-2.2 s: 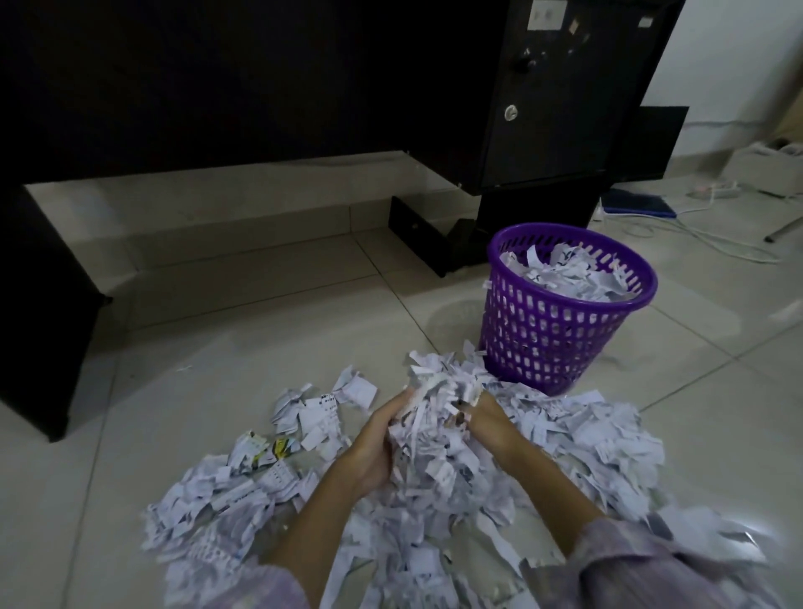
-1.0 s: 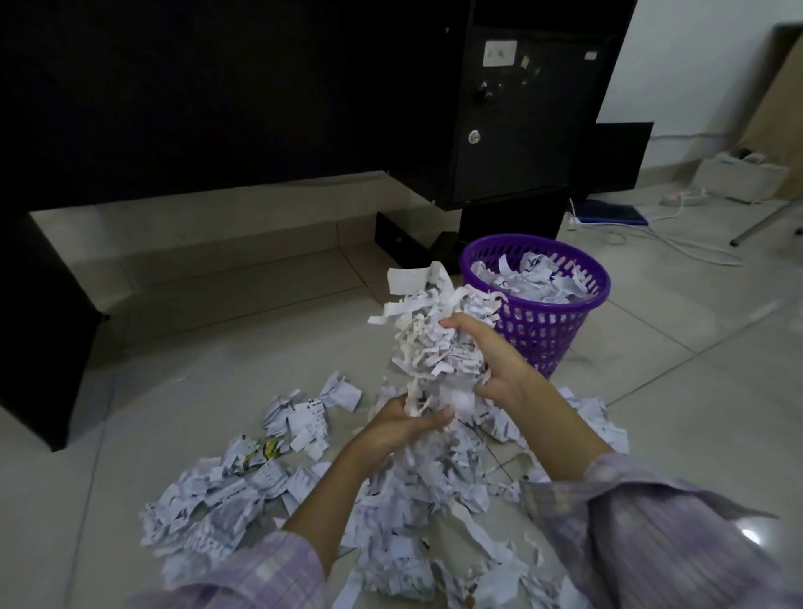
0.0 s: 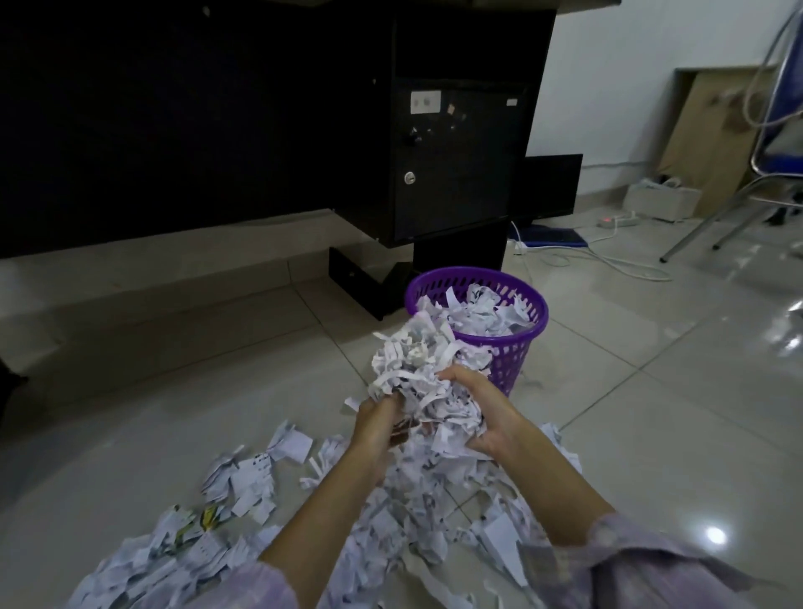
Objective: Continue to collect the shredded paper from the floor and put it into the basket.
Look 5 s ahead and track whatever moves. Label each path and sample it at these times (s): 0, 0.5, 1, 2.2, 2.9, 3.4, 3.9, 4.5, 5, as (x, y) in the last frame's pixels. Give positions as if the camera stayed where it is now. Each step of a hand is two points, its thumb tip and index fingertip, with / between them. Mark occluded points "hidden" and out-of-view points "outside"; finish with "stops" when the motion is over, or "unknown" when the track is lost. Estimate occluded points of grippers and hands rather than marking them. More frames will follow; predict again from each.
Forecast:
bunch of shredded white paper: (429, 377) (478, 233) (469, 282) (476, 323) (467, 316) (467, 301) (474, 303) hidden hidden
bunch of shredded white paper: hidden hidden hidden hidden hidden hidden hidden (349, 552) (339, 569)
left hand: (402, 399)/(404, 402) (435, 253)/(438, 257) (459, 290)/(437, 255) (465, 319)/(456, 311) (450, 300)/(449, 303) (445, 295)/(441, 292) (401, 362)/(397, 361) (322, 539)/(309, 526) (333, 550)/(330, 543)
right hand: (427, 383)/(420, 384) (476, 233)/(480, 240) (461, 294)/(470, 285) (484, 345)/(480, 339) (475, 336)/(478, 309) (476, 304)/(483, 286) (464, 357)/(455, 364) (350, 556)/(397, 482) (350, 577)/(345, 525)

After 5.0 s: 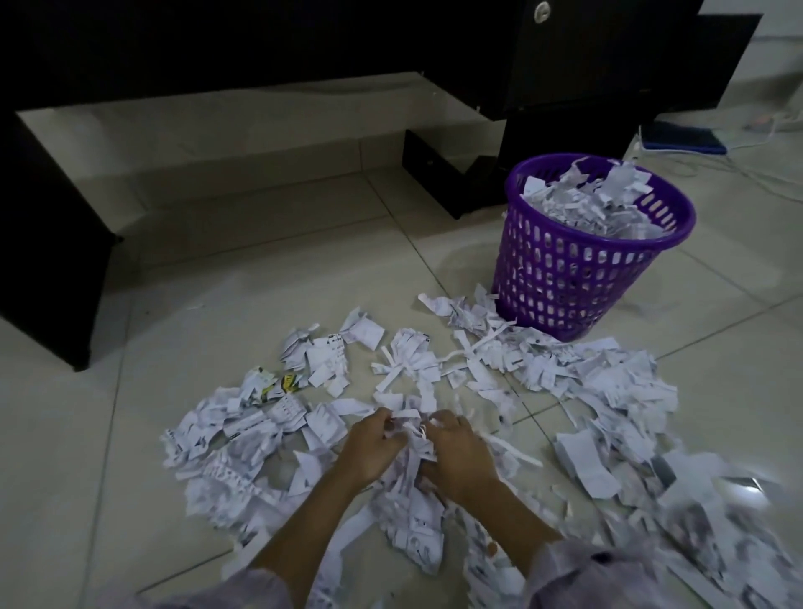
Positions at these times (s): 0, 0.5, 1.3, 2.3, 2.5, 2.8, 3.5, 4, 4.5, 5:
bunch of shredded white paper: (408, 450) (420, 436) (443, 400) (558, 305) (599, 228) (623, 161) (583, 209) (592, 206) stops
left hand: (404, 433)/(400, 426) (447, 397)/(433, 389) (420, 401)/(423, 368) (508, 289)/(513, 271) (532, 216)/(543, 206) (563, 217)/(557, 197) (557, 260)/(561, 206) (560, 263)/(564, 203) (560, 267)/(563, 205) (574, 214)/(565, 188)
right hand: (418, 459)/(415, 414) (415, 425)/(409, 400) (477, 360)/(412, 386) (551, 284)/(539, 286) (597, 203)/(585, 209) (615, 151)/(619, 130) (555, 239)/(547, 228) (575, 241)/(563, 246) (575, 235)/(565, 242) (618, 193)/(601, 185)

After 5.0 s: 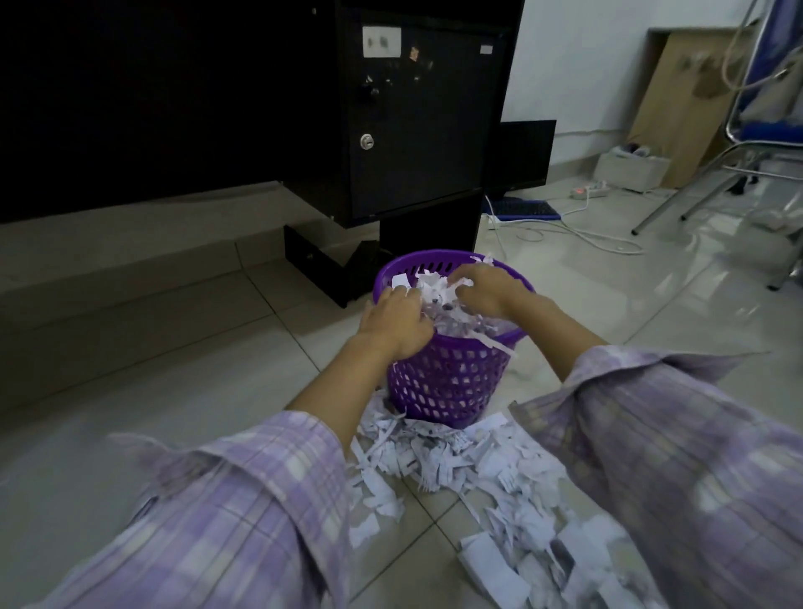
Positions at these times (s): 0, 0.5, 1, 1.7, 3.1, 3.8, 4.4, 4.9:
bunch of shredded white paper: hidden (560, 596) (536, 597) (491, 581) outside (477, 603) (472, 563) (460, 561)
left hand: (424, 316)/(415, 290) (432, 373)/(433, 372) (486, 560)/(469, 516) (478, 562)/(464, 547) (456, 605)/(419, 545) (477, 536)/(465, 541) (461, 524)/(445, 518) (473, 545)/(460, 539)
right hand: (460, 289)/(448, 281) (513, 349)/(492, 348) (554, 580)/(592, 529) (487, 600)/(491, 579) outside (474, 555)/(483, 562) (481, 534)/(450, 547) (440, 519)/(429, 525)

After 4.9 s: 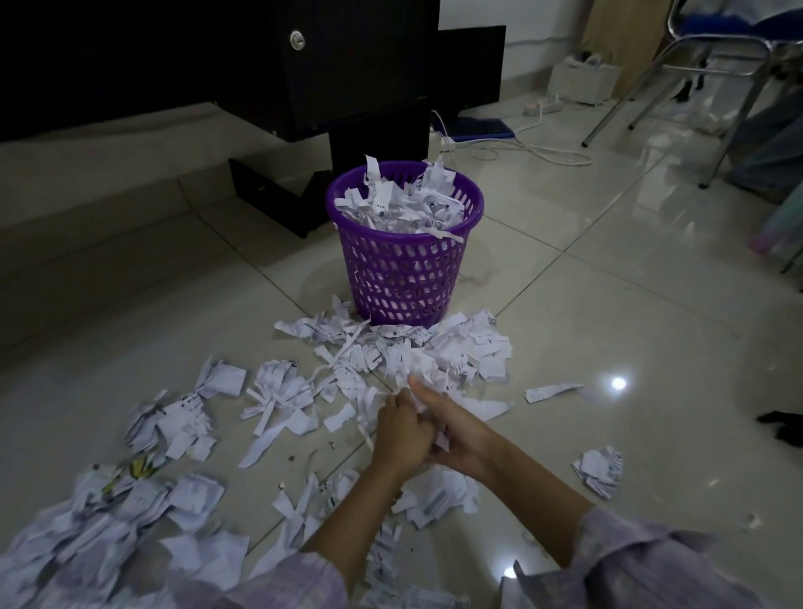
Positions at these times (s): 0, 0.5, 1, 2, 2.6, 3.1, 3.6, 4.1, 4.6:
bunch of shredded white paper: (420, 408) (440, 407) (449, 374) (404, 191) (402, 207) (401, 206) (401, 196) (409, 195) hidden
bunch of shredded white paper: (462, 349) (462, 349) (462, 349) (462, 349) (462, 349) (462, 349) (462, 349) (462, 349) (445, 363)
left hand: (434, 404)/(425, 406) (423, 390)/(436, 395) (428, 356)/(426, 374) (391, 275)/(380, 212) (376, 285)/(380, 215) (380, 280)/(383, 215) (382, 239)/(375, 218) (401, 314)/(397, 315) (403, 398)/(398, 377)
right hand: (402, 380)/(397, 397) (430, 396)/(417, 401) (430, 361)/(421, 369) (400, 200)/(431, 197) (417, 233)/(385, 209) (404, 240)/(393, 247) (426, 202)/(420, 174) (475, 307)/(461, 300) (447, 405)/(464, 365)

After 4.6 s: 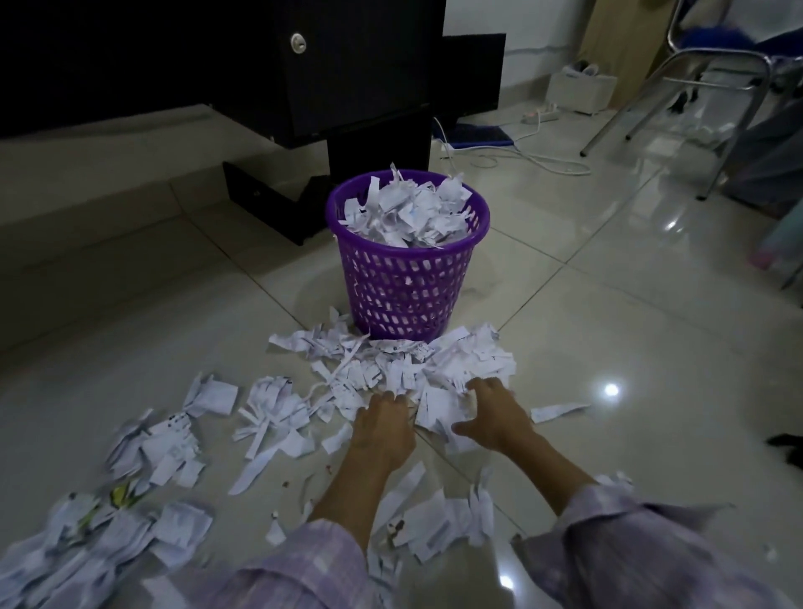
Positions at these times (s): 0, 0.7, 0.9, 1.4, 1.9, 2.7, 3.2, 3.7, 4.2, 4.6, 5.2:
bunch of shredded white paper: (449, 383) (415, 393) (409, 419) (425, 424) (422, 421) (416, 424) (417, 428) (412, 412) (413, 351) (424, 224) (404, 216)
left hand: (405, 419)/(399, 396) (397, 391)/(393, 381) (391, 412)/(388, 394) (418, 395)/(419, 401) (431, 407)/(428, 406) (409, 416)/(404, 405) (404, 401)/(427, 409) (382, 374)/(424, 393) (393, 314)/(393, 344) (400, 235)/(388, 242) (389, 295)/(387, 230)
right hand: (449, 425)/(467, 383) (410, 413)/(416, 377) (424, 433)/(418, 425) (425, 420)/(415, 406) (428, 418)/(413, 394) (454, 368)/(409, 408) (409, 409)/(403, 410) (387, 418)/(393, 394) (392, 354)/(395, 337) (415, 221)/(415, 211) (385, 231)/(391, 221)

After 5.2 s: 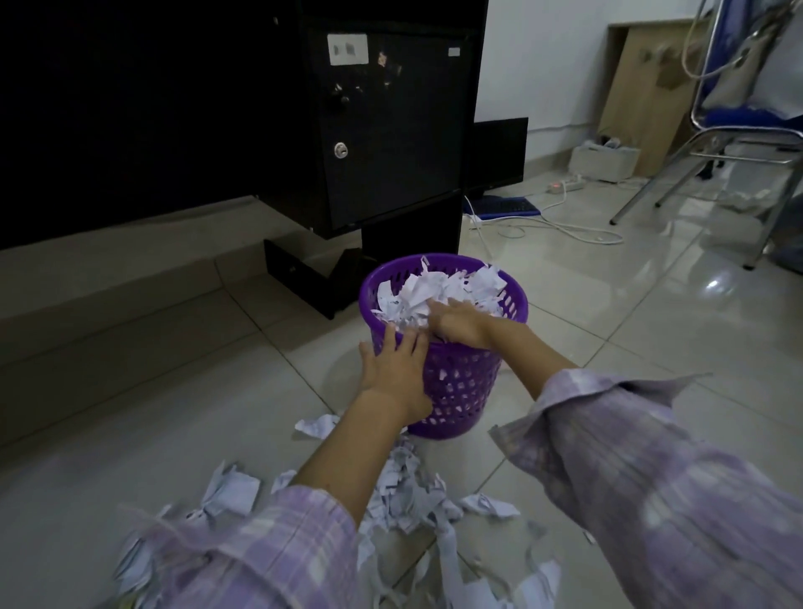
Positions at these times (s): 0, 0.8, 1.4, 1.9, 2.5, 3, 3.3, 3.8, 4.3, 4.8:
bunch of shredded white paper: hidden hidden hidden outside outside outside outside outside outside (467, 607)
left hand: (424, 394)/(422, 323) (431, 396)/(424, 322) (425, 361)/(421, 328) (450, 448)/(449, 445) outside outside outside outside outside/(436, 574) (464, 606)/(445, 554)
right hand: (420, 323)/(425, 308) (442, 338)/(451, 334) (469, 324)/(452, 325) (521, 437)/(503, 443) outside outside outside outside outside/(487, 546) outside/(464, 571)

